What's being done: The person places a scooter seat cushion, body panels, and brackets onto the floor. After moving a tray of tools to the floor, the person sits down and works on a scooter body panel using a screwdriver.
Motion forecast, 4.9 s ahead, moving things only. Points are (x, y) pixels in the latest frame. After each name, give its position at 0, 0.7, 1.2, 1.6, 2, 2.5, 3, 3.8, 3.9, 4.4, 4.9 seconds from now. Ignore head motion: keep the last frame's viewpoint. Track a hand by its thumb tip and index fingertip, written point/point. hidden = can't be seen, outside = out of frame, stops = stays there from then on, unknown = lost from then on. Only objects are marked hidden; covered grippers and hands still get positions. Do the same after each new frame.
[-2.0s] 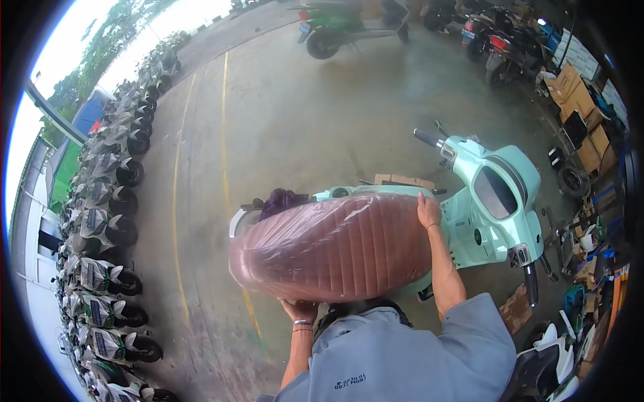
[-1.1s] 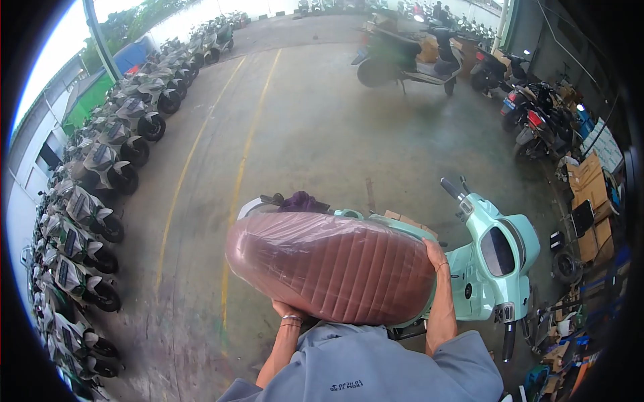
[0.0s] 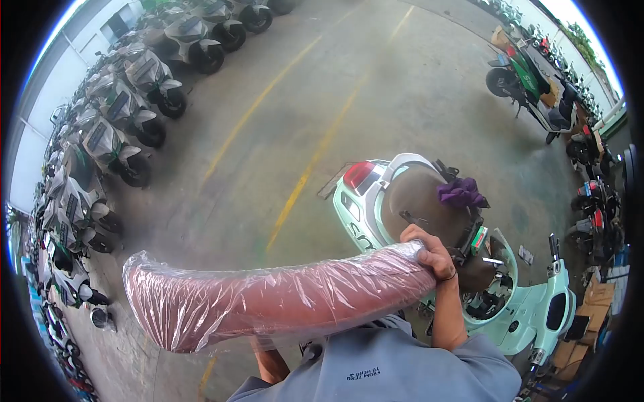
plastic-wrapped reddish seat cushion: (277, 299) (260, 324) (224, 250) (251, 166) (295, 126) (355, 115) (400, 116) (431, 131) (432, 130) (427, 123) (423, 121)
left hand: (253, 305)/(263, 293) (202, 318)/(208, 306) (192, 236)/(200, 227) (209, 137)/(219, 133) (251, 88)/(260, 88) (337, 60)/(345, 65) (418, 57)/(420, 65) (461, 84)/(458, 91) (460, 85)/(457, 91) (449, 74)/(441, 81) (439, 67)/(432, 71)
right hand: (424, 260)/(408, 248) (231, 211)/(237, 212) (214, 117)/(204, 111) (278, 70)/(269, 53) (319, 40)/(324, 34) (394, 38)/(406, 47) (451, 71)/(449, 84) (470, 99)/(465, 108) (466, 101)/(463, 105) (454, 91)/(447, 98) (433, 80)/(432, 90)

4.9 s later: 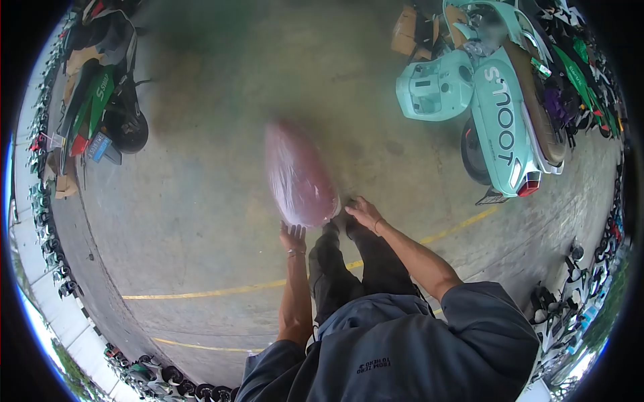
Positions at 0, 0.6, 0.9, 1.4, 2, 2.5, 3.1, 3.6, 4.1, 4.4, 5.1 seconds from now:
purple cloth: (555, 106) (555, 106) (555, 106) (555, 106) (555, 106) (557, 105) (530, 22) (358, 100) stops
small green box: (541, 68) (541, 68) (541, 68) (541, 68) (541, 68) (541, 68) (541, 68) (541, 68) (541, 68) (543, 67) (473, 57)
black metal bracket frame: hidden hidden hidden (543, 119) (543, 119) (543, 119) (543, 119) (543, 119) (544, 116) (543, 111) (551, 106)
left hand: (279, 223)/(284, 226) (278, 253)/(282, 254) (294, 228)/(294, 229) (315, 210)/(309, 214) (409, 100)/(403, 105) (387, 69)/(381, 77) (430, 63)/(422, 69) (445, 74)/(440, 80) (551, 67)/(543, 57) (545, 72)/(538, 58) (470, 60)/(459, 64)
right hand: (347, 210)/(355, 198) (418, 223)/(418, 221) (411, 227)/(413, 221) (454, 212)/(455, 214) (565, 105)/(580, 108) (562, 103)/(566, 106) (543, 28)/(540, 28) (576, 76)/(573, 76) (551, 103)/(552, 104) stops

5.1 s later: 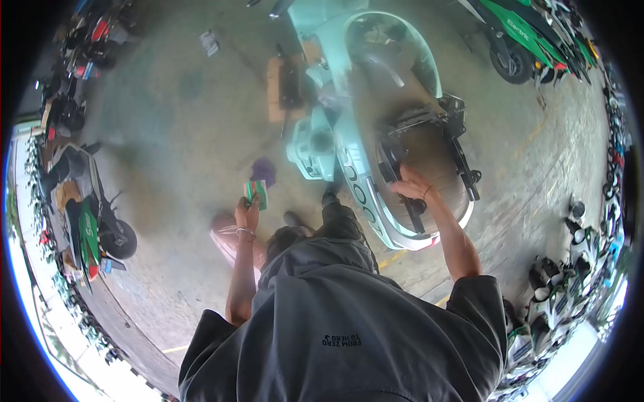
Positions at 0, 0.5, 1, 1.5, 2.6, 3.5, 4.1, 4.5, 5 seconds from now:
small green box: (257, 194) (244, 266) (250, 309) (242, 304) (198, 220) (201, 208) stops
black metal bracket frame: (425, 156) (398, 202) (270, 239) (207, 185) (199, 207) (198, 198) stops
left hand: (257, 196)/(252, 202) (238, 270)/(243, 272) (240, 313)/(248, 313) (226, 306)/(234, 308) (184, 220)/(188, 222) (202, 270)/(205, 270) (210, 255)/(212, 255) (238, 197)/(240, 194) (252, 34)/(242, 26)
right hand: (394, 188)/(396, 172) (353, 254)/(352, 237) (246, 287)/(245, 277) (199, 218)/(195, 210) (203, 204)/(203, 203) (221, 218)/(224, 213) (314, 235)/(316, 232) (342, 212)/(344, 206) (344, 100)/(346, 95)

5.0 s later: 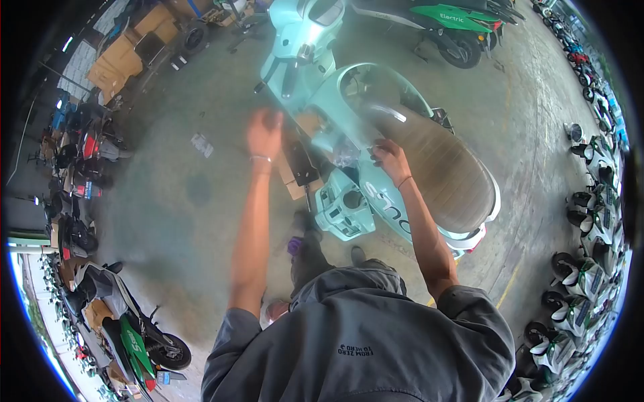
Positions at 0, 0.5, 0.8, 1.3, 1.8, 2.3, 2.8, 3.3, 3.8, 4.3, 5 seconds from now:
mint front fairing with vents: (367, 98) (388, 99) (392, 101) (391, 99) (395, 99) (417, 136) (417, 195) (259, 205) (153, 232) (168, 264) (195, 274)
mint scooter handlebar: (307, 22) (307, 25) (306, 25) (304, 21) (304, 22) (300, 38) (300, 30) (301, 22) stops
left hand: (282, 116)/(266, 111) (300, 79)/(269, 58) (298, 79)/(269, 57) (299, 78)/(271, 58) (300, 81)/(270, 58) (297, 81)/(272, 58) (221, 281)/(223, 283) (236, 317)/(242, 318) (217, 335)/(224, 334) (221, 325)/(231, 325) (176, 276)/(182, 273)
right hand: (376, 150)/(374, 145) (334, 72)/(347, 79) (335, 74)/(345, 81) (333, 70)/(345, 77) (358, 65)/(371, 71) (396, 101)/(408, 108) (385, 272)/(399, 265) (213, 263)/(220, 250) (129, 260)/(131, 253) (158, 282)/(159, 280) (171, 270)/(171, 265)

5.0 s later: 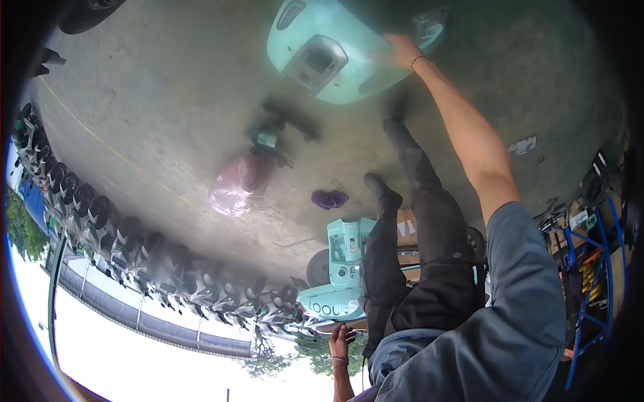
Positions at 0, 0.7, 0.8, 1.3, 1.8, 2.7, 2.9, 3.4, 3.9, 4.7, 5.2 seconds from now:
mint inner panel with cutouts: (349, 251) (349, 251) (349, 251) (349, 251) (349, 251) (349, 251) (349, 251) (349, 251) (349, 251) (355, 255) (337, 259)
left hand: (343, 328)/(345, 326) (359, 319)/(361, 310) (367, 317)/(367, 309) (461, 308)/(466, 303) (449, 306)/(452, 298) (426, 345)/(427, 341) (412, 363)/(415, 360) (390, 355)/(396, 350) (398, 351)/(399, 350) (409, 357)/(412, 355) (410, 357)/(412, 354)
right hand: (371, 55)/(383, 37) (400, 133)/(407, 107) (420, 146)/(425, 124) (419, 246)/(422, 235) (340, 280)/(337, 271) (352, 299)/(350, 292) (354, 307)/(351, 300) (348, 300)/(345, 296) (349, 300)/(344, 297) (355, 289)/(354, 287) (335, 290)/(336, 290)

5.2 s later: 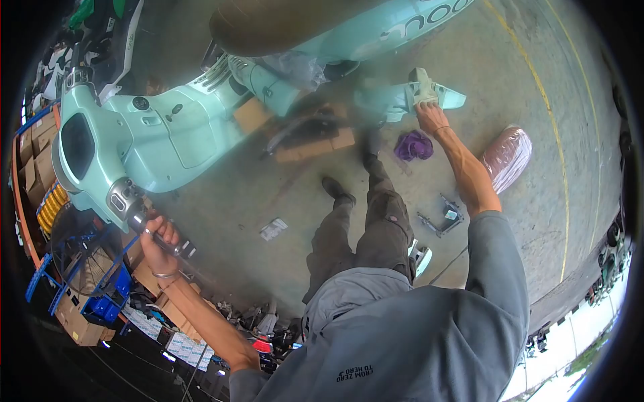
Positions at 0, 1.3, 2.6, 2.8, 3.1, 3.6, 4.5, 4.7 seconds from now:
mint inner panel with cutouts: (408, 98) (393, 293) (470, 259) (469, 259) (469, 252) stops
mint scooter handlebar: (89, 153) (89, 160) (97, 163) stops
left hand: (155, 219)/(156, 212) (149, 189)/(153, 194) (352, 311)/(343, 307) (354, 312)/(346, 309) (378, 312)/(368, 307) (363, 317)/(352, 311) (300, 270)/(298, 263) (285, 264)/(287, 260)
right hand: (422, 115)/(419, 109) (390, 321)/(391, 321) (469, 281)/(466, 282) (468, 282)/(464, 281) (447, 271)/(447, 272) (440, 270)/(440, 266) (420, 269)/(421, 263) (421, 257)/(422, 250)

